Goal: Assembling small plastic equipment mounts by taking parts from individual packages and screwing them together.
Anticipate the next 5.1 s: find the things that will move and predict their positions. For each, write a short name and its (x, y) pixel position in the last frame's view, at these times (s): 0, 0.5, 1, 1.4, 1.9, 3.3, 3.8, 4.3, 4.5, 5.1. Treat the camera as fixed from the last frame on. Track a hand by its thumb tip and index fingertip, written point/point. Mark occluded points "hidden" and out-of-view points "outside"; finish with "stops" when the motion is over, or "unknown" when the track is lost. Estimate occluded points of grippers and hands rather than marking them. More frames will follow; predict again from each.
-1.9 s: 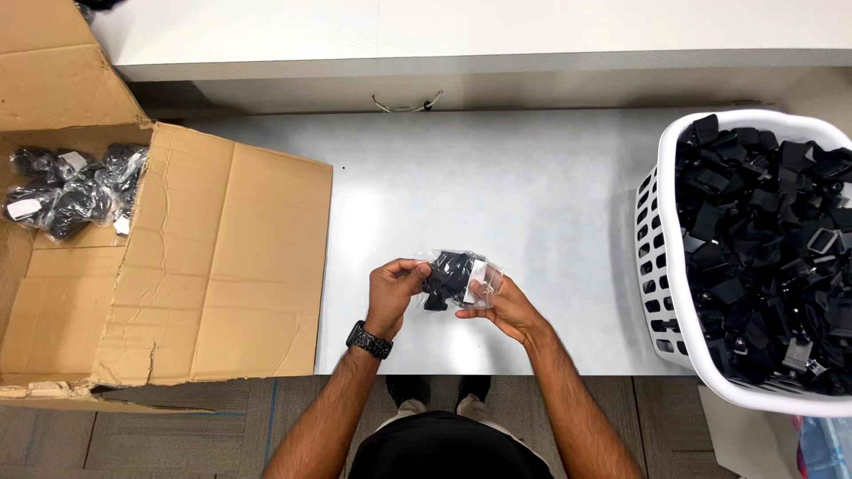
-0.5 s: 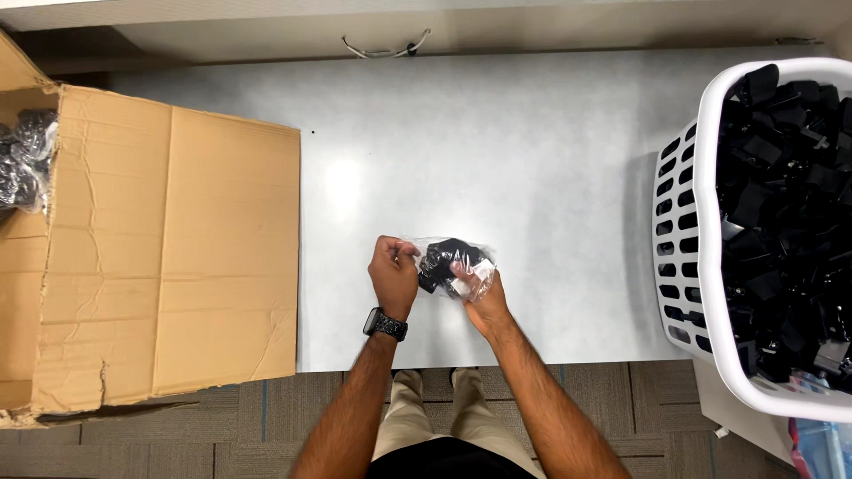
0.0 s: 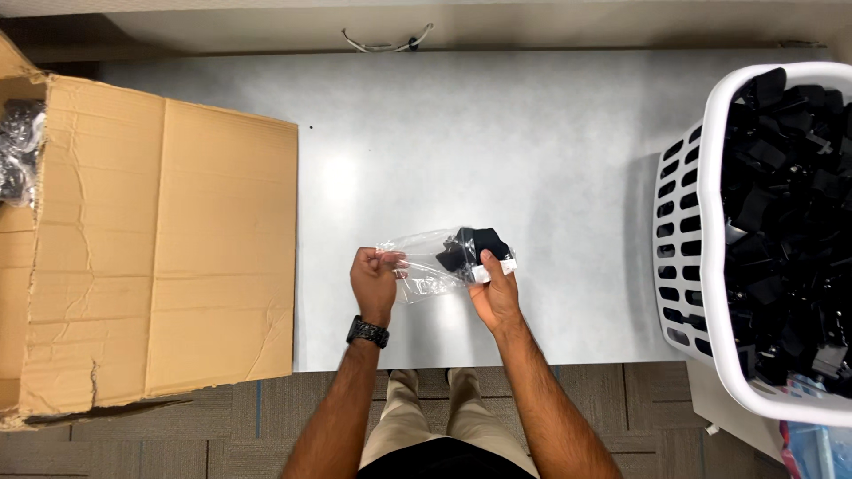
large clear plastic bag: (429, 262) (397, 265) (388, 261) stops
black head strap with mount plate: (477, 249) (467, 258) (436, 269) (420, 269) (386, 277) (386, 298) stops
small clear packet of black parts: hidden hidden (462, 276) (468, 281) (477, 264) (513, 257) (521, 262) (537, 258) stops
white packet with metal pin: (494, 269) (485, 269) (478, 282) (485, 283) (477, 268) (465, 278) stops
left hand: (388, 252)/(385, 254) (369, 265)/(358, 265) (439, 255)/(432, 243) (408, 246)/(425, 245) (376, 261)/(397, 258) (374, 282)/(398, 280) (375, 284)/(398, 282) (379, 284)/(405, 281) (382, 282)/(410, 279) (374, 264)/(411, 270)
right hand: (479, 252)/(482, 240) (466, 257)/(474, 255) (459, 273)/(454, 257) (477, 269)/(448, 255) (465, 273)/(471, 262) (506, 272)/(513, 271) (531, 269)/(531, 270) (507, 264)/(506, 252) (499, 270)/(499, 260) (495, 277)/(494, 266)

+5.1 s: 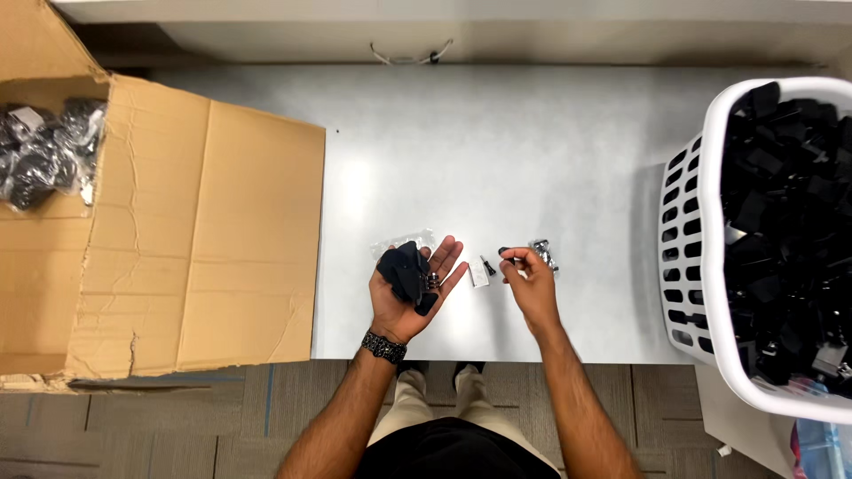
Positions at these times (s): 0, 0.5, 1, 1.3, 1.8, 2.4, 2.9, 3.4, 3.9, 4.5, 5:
black head strap with mount plate: (407, 275) (415, 280) (443, 276) (468, 292) (469, 292) (465, 297) (467, 313) (472, 363) (466, 359) (464, 376) (460, 383)
small black mount adapter: (507, 254) (454, 276) (484, 257) (512, 263) (506, 261) (507, 265) (503, 271) (493, 294) (517, 298) (507, 307) (493, 306)
left hand: (393, 245)/(426, 251) (396, 245)/(428, 256) (379, 258)/(417, 241) (420, 305)/(425, 258) (491, 308)/(476, 266) (465, 290)/(454, 256) (390, 268)/(442, 243) (475, 316)/(477, 302) (467, 305)/(465, 321) (459, 306)/(466, 334) (452, 309)/(456, 338)
right hand: (503, 266)/(502, 255) (446, 287)/(465, 281) (474, 267)/(499, 270) (501, 277)/(526, 283) (494, 274)/(521, 280) (496, 279)/(522, 290) (495, 280)/(524, 304) (476, 308)/(508, 319) (509, 316)/(514, 289) (505, 320)/(501, 303) (490, 328)/(497, 308)

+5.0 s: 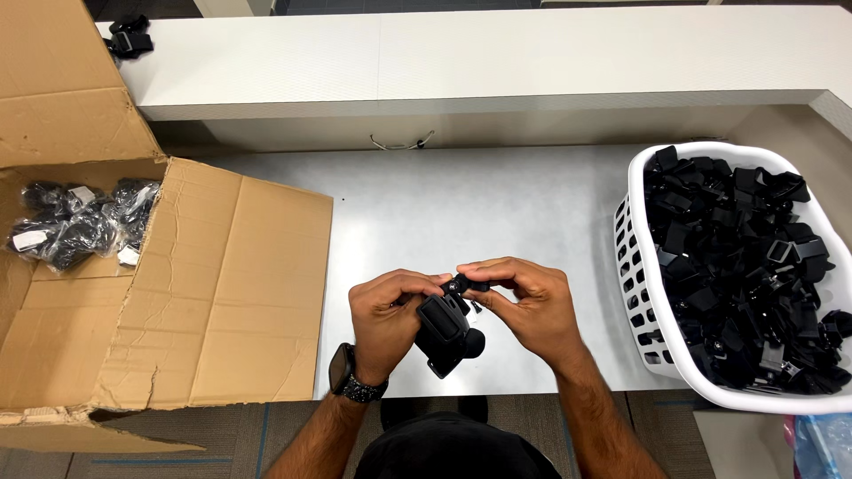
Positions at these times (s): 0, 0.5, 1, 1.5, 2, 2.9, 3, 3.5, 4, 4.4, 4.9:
black head strap with mount plate: (447, 331) (454, 331) (458, 326) (448, 314) (422, 304) (425, 317) (426, 316) (432, 307) (430, 304) (436, 327) (409, 346)
small black mount adapter: (469, 282) (464, 283) (468, 277) (459, 265) (451, 249) (452, 253) (453, 252) (459, 252) (451, 252) (449, 283) (414, 298)
left hand: (439, 278)/(442, 295) (441, 278)/(444, 300) (450, 272)/(448, 291) (449, 275)/(439, 274) (452, 270)/(441, 271) (467, 265)/(453, 262) (470, 262)/(456, 260) (473, 257)/(457, 254) (470, 264)/(453, 258) (464, 302)/(449, 295) (435, 313)/(416, 310)
right hand: (466, 293)/(470, 275) (460, 295)/(464, 279) (463, 283)/(468, 267) (456, 276)/(459, 254) (475, 259)/(465, 239) (467, 262)/(456, 250) (466, 262)/(455, 249) (476, 256)/(464, 243) (500, 249)/(488, 225) (537, 266)/(530, 254) (469, 321)/(474, 316)

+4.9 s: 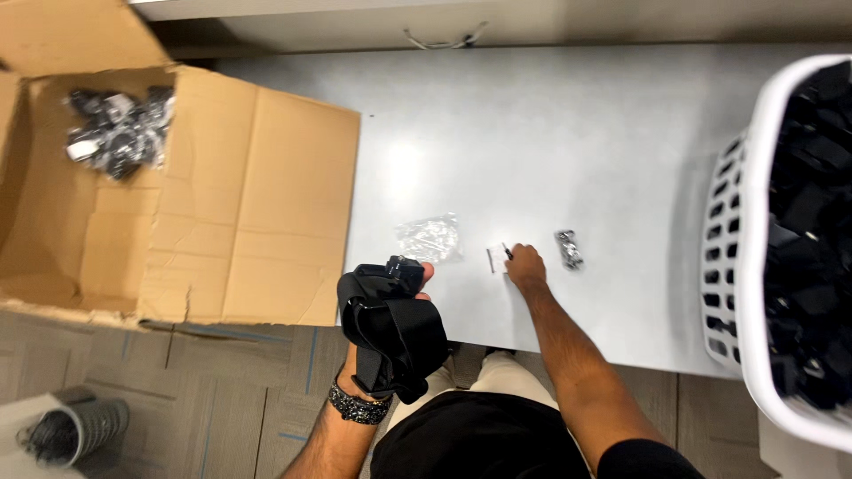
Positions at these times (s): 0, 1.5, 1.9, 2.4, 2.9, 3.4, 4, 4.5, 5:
black head strap with mount plate: (391, 327) (400, 338) (400, 335) (400, 340) (405, 331) (401, 353) (401, 354) (384, 368) (392, 355)
black thumbscrew: (509, 251) (434, 342) (433, 341) (428, 328) (446, 314) (432, 331) (427, 325) (418, 304) (431, 299)
small black mount adapter: (405, 270) (418, 280) (417, 279) (415, 280) (422, 270) (407, 304) (389, 299) (376, 324) (378, 303)
left hand: (427, 291)/(406, 284) (423, 297)/(393, 292) (420, 293)/(395, 288) (422, 304)/(389, 292) (419, 279)/(390, 275) (343, 295)/(422, 268) (388, 334)/(418, 264) (369, 363)/(409, 290) (376, 342)/(412, 278)
right hand: (505, 260)/(512, 255) (472, 340)/(453, 323) (466, 336)/(452, 313) (462, 325)/(444, 310) (464, 313)/(459, 280) (459, 325)/(451, 305) (450, 321)/(443, 281) (436, 306)/(460, 311) (428, 310)/(444, 268)

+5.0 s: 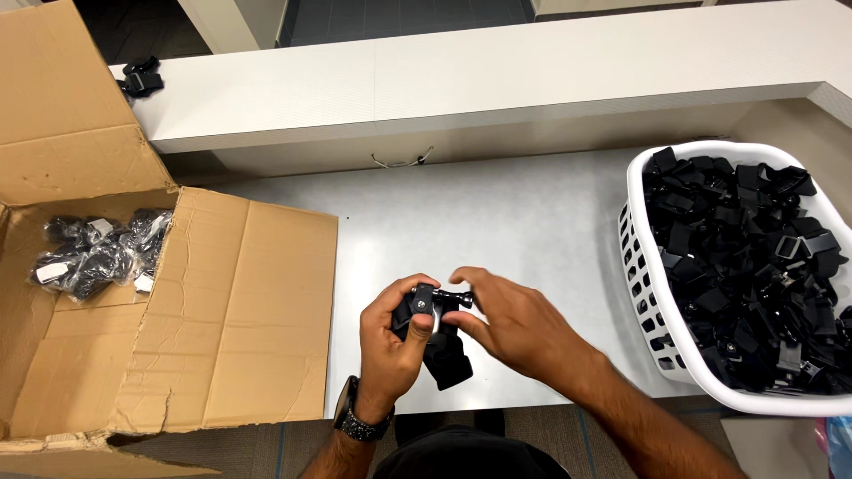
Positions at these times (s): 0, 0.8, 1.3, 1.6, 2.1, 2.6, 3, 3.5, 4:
left hand: (431, 317)/(439, 288) (434, 320)/(435, 286) (441, 332)/(440, 293) (437, 336)/(439, 294) (437, 328)/(439, 293) (439, 333)/(439, 293) (434, 315)/(441, 293) (451, 318)/(446, 284) (438, 310)/(446, 284)
right hand: (450, 318)/(455, 289) (466, 318)/(464, 293) (482, 286)/(491, 338) (466, 316)/(478, 317) (477, 306)/(464, 315) (471, 292)/(483, 339) (472, 296)/(481, 312) (477, 277)/(497, 338) (466, 303)/(484, 343)

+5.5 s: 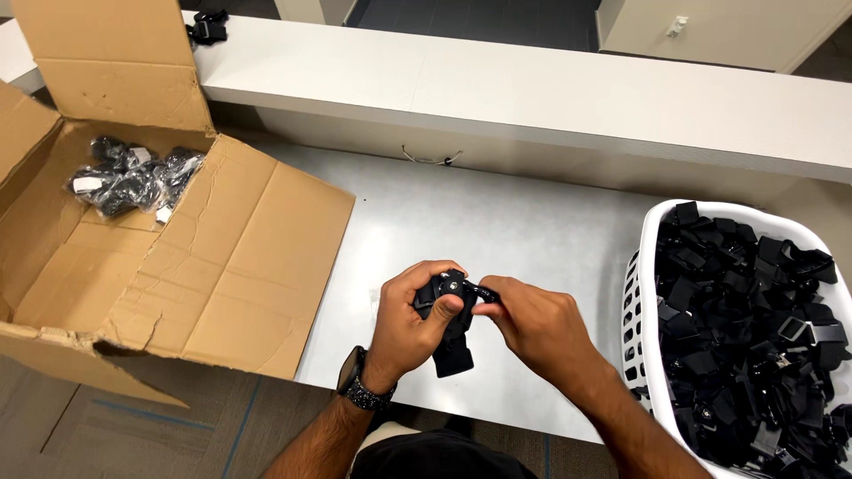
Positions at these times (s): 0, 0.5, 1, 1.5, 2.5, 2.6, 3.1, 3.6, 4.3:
black head strap with mount plate: (449, 326) (453, 338) (404, 324) (325, 312) (387, 336) (393, 335) (395, 325) (425, 313) (432, 329)
black thumbscrew: (485, 294) (483, 299) (446, 295) (385, 293) (436, 300) (441, 299) (425, 303) (444, 294) (443, 316)
small black mount adapter: (453, 283) (454, 292) (410, 285) (338, 273) (406, 290) (413, 290) (400, 301) (432, 301) (433, 318)
left hand: (464, 293)/(466, 269) (465, 303)/(466, 280) (410, 300)/(422, 277) (323, 286)/(359, 275) (410, 301)/(419, 284) (419, 301)/(424, 284) (405, 315)/(411, 296) (435, 312)/(434, 296) (434, 327)/(431, 308)
right hand: (473, 310)/(479, 283) (479, 316)/(488, 294) (436, 316)/(447, 284) (379, 301)/(395, 297) (435, 304)/(446, 322) (443, 303)/(449, 325) (528, 300)/(524, 313) (511, 335)/(528, 328) (486, 322)/(504, 313)

